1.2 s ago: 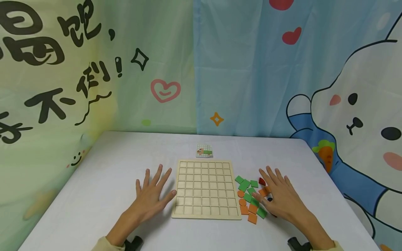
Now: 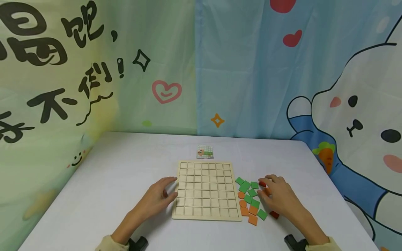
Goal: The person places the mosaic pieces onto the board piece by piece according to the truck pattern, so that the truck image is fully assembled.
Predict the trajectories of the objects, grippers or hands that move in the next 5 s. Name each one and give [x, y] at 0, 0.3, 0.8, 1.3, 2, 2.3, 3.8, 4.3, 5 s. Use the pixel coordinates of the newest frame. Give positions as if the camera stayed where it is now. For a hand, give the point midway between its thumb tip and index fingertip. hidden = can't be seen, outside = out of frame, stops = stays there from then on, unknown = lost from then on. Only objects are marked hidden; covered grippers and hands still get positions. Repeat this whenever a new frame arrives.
green square tile: [254, 185] [254, 185] [254, 185] [254, 185] [254, 185] [254, 185] [237, 185] [232, 186] [230, 186]
right hand: [261, 185] [261, 185] [259, 185] [259, 186] [259, 186] [259, 186] [242, 185] [237, 185] [235, 186]

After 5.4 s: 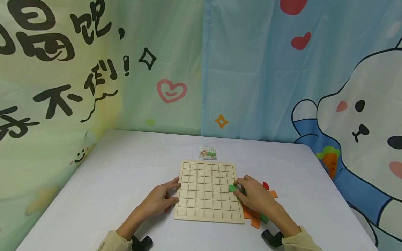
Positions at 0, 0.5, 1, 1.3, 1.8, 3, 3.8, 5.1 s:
green square tile: [249, 187] [249, 187] [249, 187] [249, 187] [249, 186] [252, 185] [250, 185] [236, 195]
right hand: [238, 188] [242, 185] [251, 184] [253, 186] [253, 186] [257, 185] [254, 185] [241, 194]

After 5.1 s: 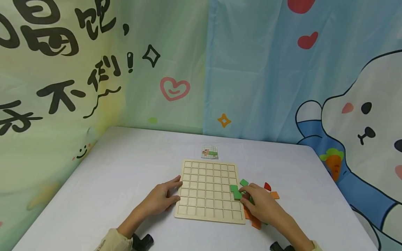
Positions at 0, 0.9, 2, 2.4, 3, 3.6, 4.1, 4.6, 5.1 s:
right hand: [243, 195] [240, 196] [249, 192] [251, 192] [253, 190] [254, 190] [254, 189] [252, 188] [246, 187]

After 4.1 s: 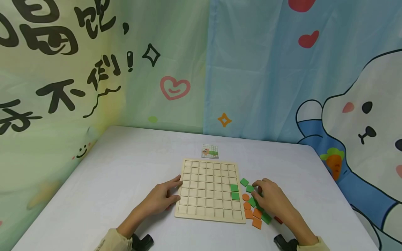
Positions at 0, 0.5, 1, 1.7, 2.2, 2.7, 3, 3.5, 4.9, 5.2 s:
green square tile: [250, 189] [248, 188] [242, 187] [234, 187] [231, 187] [229, 187] stops
right hand: [255, 189] [252, 187] [246, 186] [240, 186] [236, 186] [234, 186] [233, 186] [232, 186] [238, 182] [245, 182]

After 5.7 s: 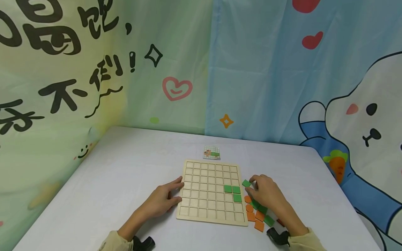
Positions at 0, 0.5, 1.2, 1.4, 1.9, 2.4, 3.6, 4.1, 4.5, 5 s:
green square tile: [246, 183] [246, 184] [247, 184] [248, 184] [241, 184] [234, 191] [229, 196] stops
right hand: [251, 185] [251, 185] [253, 185] [253, 185] [247, 184] [239, 191] [234, 196] [233, 197] [234, 197] [242, 197]

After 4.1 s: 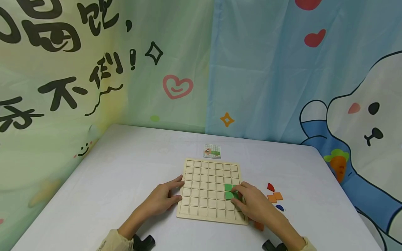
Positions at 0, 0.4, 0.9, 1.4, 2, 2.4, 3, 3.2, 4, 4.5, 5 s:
green square tile: hidden hidden hidden [261, 198] [261, 198] [261, 197] [261, 198] [261, 197] [245, 193] [233, 194] [227, 194]
right hand: [234, 196] [234, 196] [242, 196] [254, 198] [264, 196] [265, 197] [265, 197] [265, 197] [250, 194] [238, 194] [232, 194]

